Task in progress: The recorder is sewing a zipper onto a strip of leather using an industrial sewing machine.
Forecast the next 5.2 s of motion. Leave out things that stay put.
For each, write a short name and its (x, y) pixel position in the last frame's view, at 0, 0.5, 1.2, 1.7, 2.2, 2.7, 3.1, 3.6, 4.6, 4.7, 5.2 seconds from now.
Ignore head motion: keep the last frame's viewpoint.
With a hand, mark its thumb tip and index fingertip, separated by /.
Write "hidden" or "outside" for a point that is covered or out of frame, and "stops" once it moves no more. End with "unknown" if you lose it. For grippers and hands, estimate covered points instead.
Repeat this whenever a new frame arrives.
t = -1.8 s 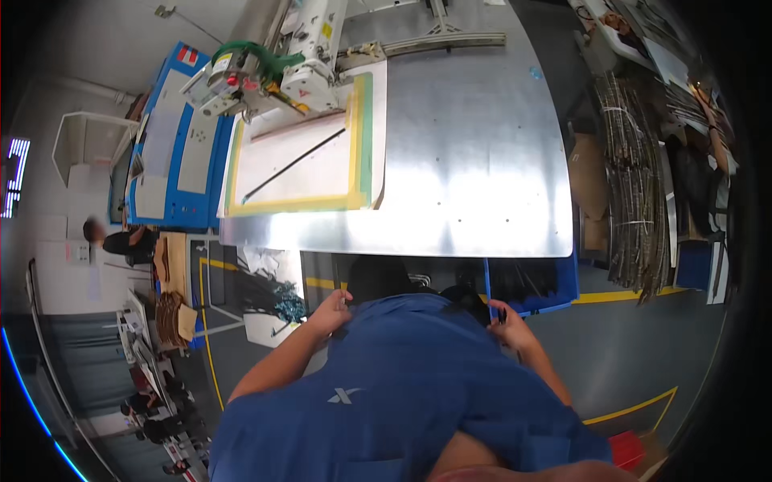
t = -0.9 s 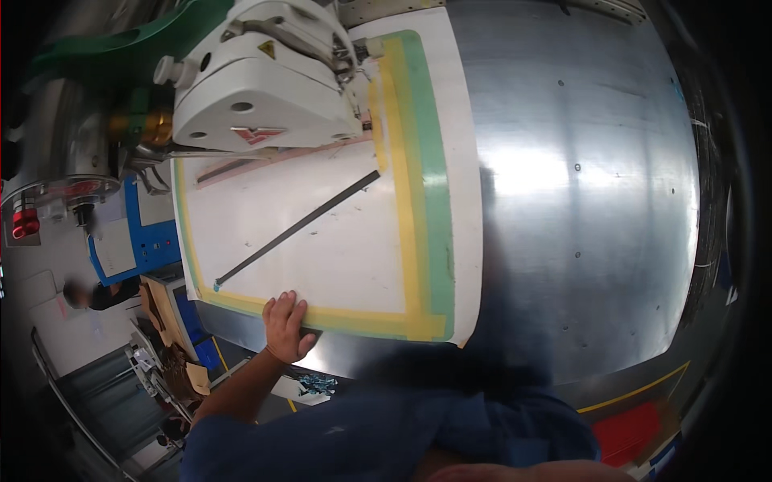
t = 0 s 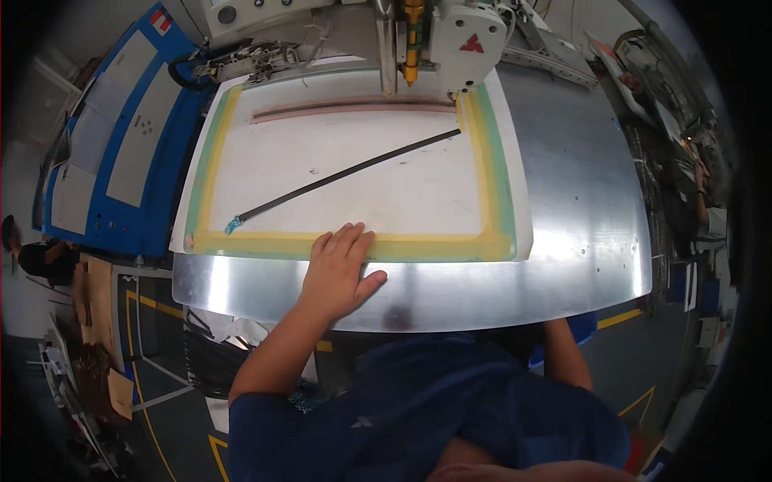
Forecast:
green and black thread snips: hidden hidden (563, 285) (562, 288) (565, 289) (559, 291) (562, 293) (566, 296) (492, 130) (469, 108) (470, 111)
left hand: (381, 276)/(369, 237) (394, 294)/(387, 259) (372, 284)/(366, 260) (369, 280)/(363, 260) (369, 280)/(362, 261) (369, 280)/(359, 261) (365, 277)/(356, 259) (375, 273)/(364, 254) (406, 141)/(396, 130) (405, 142)/(392, 130) (403, 148)/(391, 132)
right hand: (508, 312)/(513, 295) (519, 316)/(520, 305) (557, 273)/(559, 276) (557, 276)/(560, 275) (558, 278)/(560, 278) (555, 280)/(559, 279) (556, 281)/(558, 278) (561, 283)/(562, 282) (479, 138)/(485, 131) (453, 114)/(460, 110) (453, 112)/(455, 113)

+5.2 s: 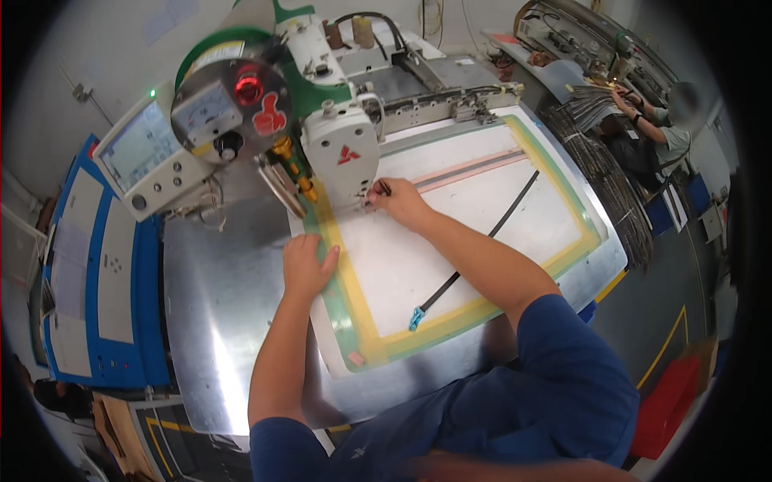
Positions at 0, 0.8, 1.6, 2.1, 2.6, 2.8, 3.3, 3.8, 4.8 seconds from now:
green and black thread snips: (385, 188) (388, 210) (433, 206) (458, 208) (455, 207) (456, 206) (474, 235) (491, 266) (525, 257)
thin dark sewing thread: hidden hidden hidden (412, 206) (405, 206) (405, 206) (422, 231) (440, 258) (451, 235)
left hand: (335, 251)/(319, 240) (373, 213)/(365, 217) (428, 315)/(421, 314) (255, 217)/(237, 209) (200, 172)/(180, 169) (194, 172)/(170, 167) (229, 196)/(208, 188) (421, 249)/(421, 235) (524, 380)/(511, 375)
right hand: (370, 196)/(372, 195) (378, 218)/(376, 220) (417, 217)/(405, 210) (451, 215)/(441, 209) (449, 214)/(439, 210) (449, 214)/(439, 208) (448, 226)/(436, 223) (483, 279)/(472, 280) (496, 262)/(497, 275)

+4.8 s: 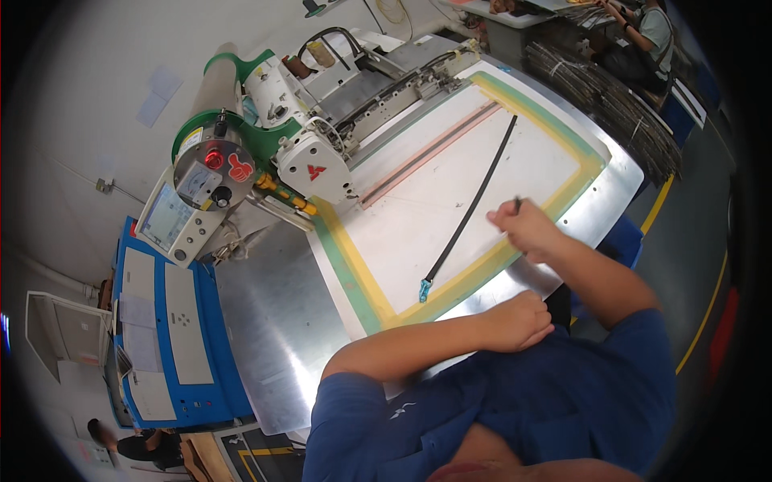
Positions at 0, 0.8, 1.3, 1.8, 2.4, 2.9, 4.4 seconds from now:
green and black thread snips: (516, 206) (649, 196) (553, 215) (672, 198) (605, 195) (532, 194) (500, 263)
thin dark sewing thread: (434, 207) (426, 208) (446, 226) (501, 188) (490, 218) (460, 207) (418, 217)
left hand: (548, 332)/(533, 329) (512, 249)/(497, 259) (576, 345)/(558, 342) (420, 198)/(413, 180) (415, 213)/(412, 213) (406, 217)/(402, 218) (469, 252)/(467, 250)
right hand: (488, 219)/(494, 231) (631, 190)/(633, 204) (537, 230)/(528, 223) (665, 198)/(662, 174) (631, 190)/(634, 173) (516, 204)/(516, 209) (514, 262)/(506, 249)

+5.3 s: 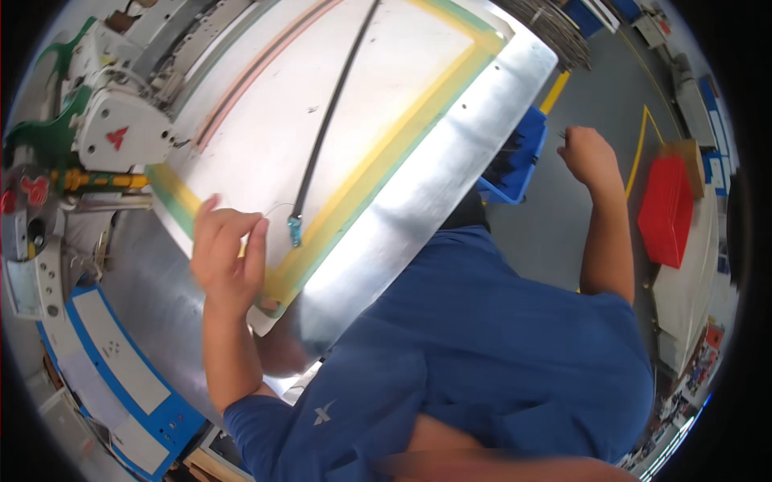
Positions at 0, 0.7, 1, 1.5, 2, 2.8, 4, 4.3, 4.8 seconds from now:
green and black thread snips: (564, 137) (308, 176) (292, 155) (203, 111) (209, 111) (212, 111) (213, 115) (209, 112) hidden
thin dark sewing thread: (275, 208) (219, 206) (225, 199) (238, 161) (253, 163) (240, 199) (232, 189) (230, 203) (229, 209)
left hand: (260, 221)/(257, 219) (279, 230)/(276, 225) (279, 223)/(276, 215) (223, 191)/(221, 189) (231, 195)/(229, 195) (63, 256)/(35, 280) (258, 175)/(246, 170) (258, 176)/(241, 165) (261, 179)/(245, 170)
right hand: (568, 150)/(571, 146) (279, 203)/(288, 209) (267, 186)/(276, 187) (204, 134)/(210, 133) (209, 138)/(214, 137) (210, 131)/(215, 126) (213, 137)/(218, 135) (208, 136)/(216, 132) (204, 139)/(208, 133)

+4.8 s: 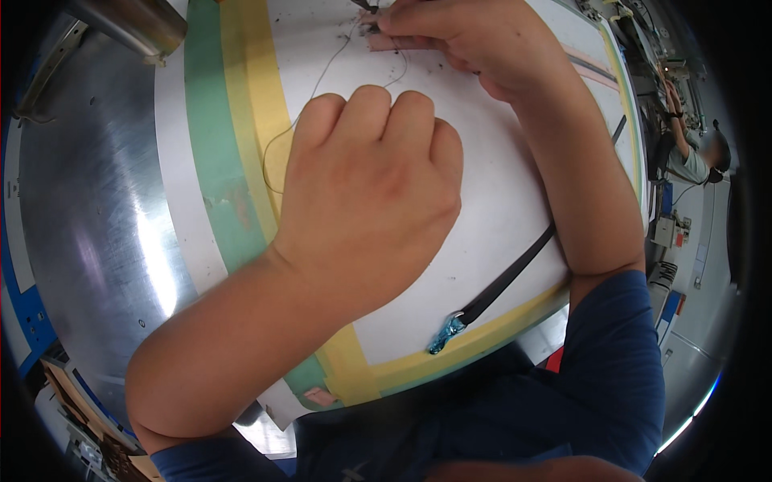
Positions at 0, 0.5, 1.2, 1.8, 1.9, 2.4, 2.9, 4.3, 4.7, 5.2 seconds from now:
green and black thread snips: hidden hidden hidden hidden (512, 160) (485, 243) stops
small white cloth: hidden hidden hidden (203, 370) (200, 371) (134, 441) (518, 91) (405, 1) (399, 9) outside
thin dark sewing thread: (270, 147) (267, 135) (267, 170) stops
left hand: (414, 186)/(416, 156) (407, 178)/(409, 147) (90, 347)/(81, 340) (200, 377)/(199, 380) (189, 376)/(192, 377) (156, 441)/(136, 436) (485, 136)/(480, 110) (457, 217)/(445, 203) (451, 217)/(445, 204) (442, 211)/(436, 198)
right hand: (383, 25)/(385, 21) (380, 9)/(390, 19) outside (486, 126)/(508, 94) (506, 146)/(516, 126) (428, 334)/(346, 256) (562, 53)/(519, 20) (402, 3)/(406, 6) (395, 3)/outside outside/(446, 1)

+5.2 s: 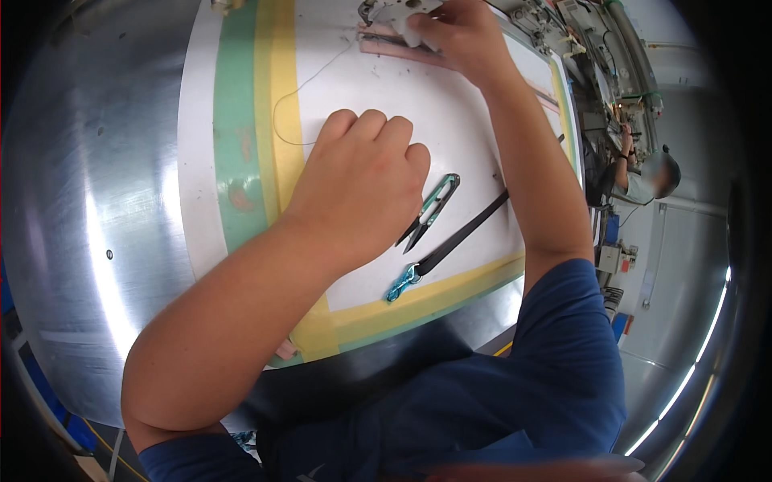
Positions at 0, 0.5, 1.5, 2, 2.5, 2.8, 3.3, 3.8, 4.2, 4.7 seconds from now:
small white cloth: (404, 20) (469, 34) (343, 361) (129, 447) hidden hidden hidden hidden hidden hidden
thin dark sewing thread: (276, 108) (276, 108) (276, 108) (276, 108) (276, 108) (276, 108) (276, 108) (337, 126) (455, 145) (479, 287)
left hand: (399, 184)/(395, 172) (400, 182)/(394, 173) (304, 389)/(310, 351) (112, 449)/(115, 444) (86, 417)/(81, 409) (299, 296)/(308, 275) (307, 92)/(308, 69) (360, 81)/(337, 44) (431, 302)/(456, 241) (451, 300)/(458, 291)
right hand: (417, 23)/(420, 29) (462, 16)/(464, 18) (383, 365)/(342, 351) (489, 148)/(471, 127) (501, 164)/(490, 149) (477, 193)/(470, 178) (456, 208)/(452, 193) (448, 205)/(445, 186) (429, 190)/(404, 193) (504, 291)/(488, 286)

